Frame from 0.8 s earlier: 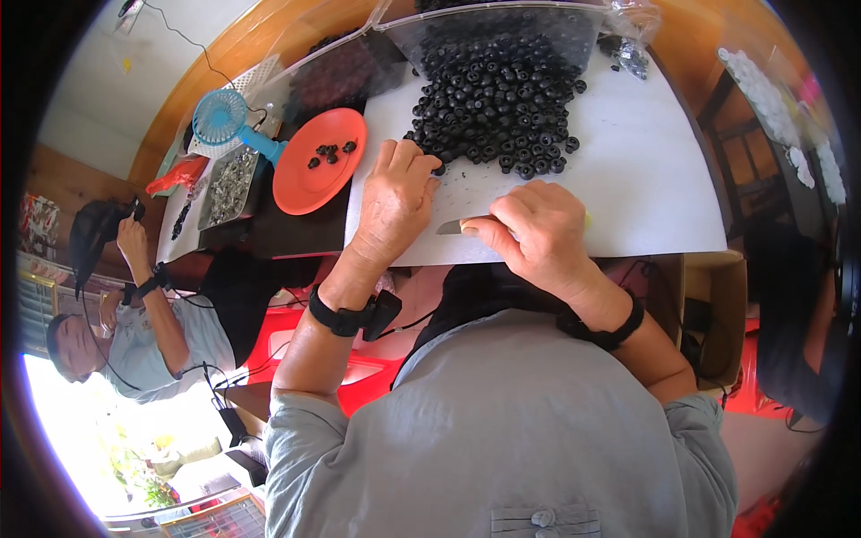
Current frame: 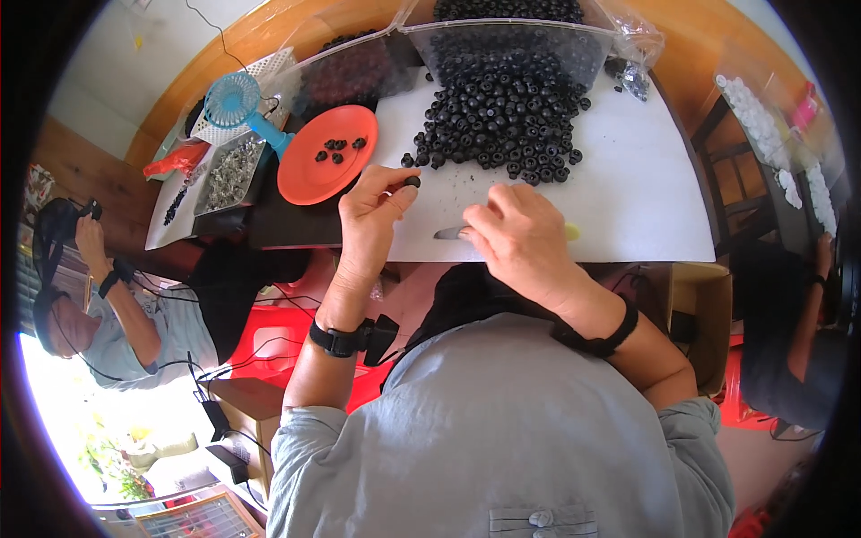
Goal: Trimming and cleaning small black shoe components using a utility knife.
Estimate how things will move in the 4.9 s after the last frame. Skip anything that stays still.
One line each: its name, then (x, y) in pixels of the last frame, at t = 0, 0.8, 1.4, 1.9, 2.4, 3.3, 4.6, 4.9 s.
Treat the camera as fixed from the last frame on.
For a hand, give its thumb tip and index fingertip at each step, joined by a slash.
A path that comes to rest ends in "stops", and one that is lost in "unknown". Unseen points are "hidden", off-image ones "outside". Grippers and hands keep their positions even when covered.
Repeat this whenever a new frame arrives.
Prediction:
small knife with yellow-green handle: (452, 234) (475, 187) (478, 199) (477, 190) (467, 189) (467, 198) (468, 192) (468, 191)
small round black shoe component: (412, 183) (418, 177) (438, 176) (449, 187) (451, 192) stops
left hand: (412, 193)/(416, 175) (407, 176)/(421, 161) (427, 174)/(444, 158) (442, 189)/(457, 169) (444, 193)/(458, 172) (448, 193)/(462, 178) stops
right hand: (469, 233)/(483, 225) (493, 191)/(509, 188) (498, 204)/(513, 201) (490, 188)/(515, 199) (484, 190)/(512, 203) (482, 200)/(514, 208) stops

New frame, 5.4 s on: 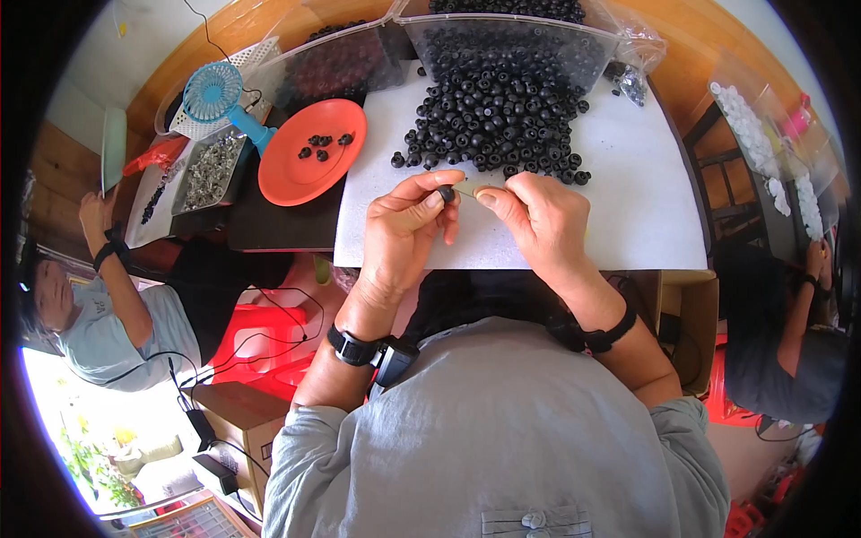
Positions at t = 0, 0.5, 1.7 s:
left hand: (437, 193)/(454, 175) (440, 196)/(456, 179) (468, 174)/(494, 117)
right hand: (483, 195)/(514, 206) (481, 194)/(512, 204) (469, 213)/(485, 203)

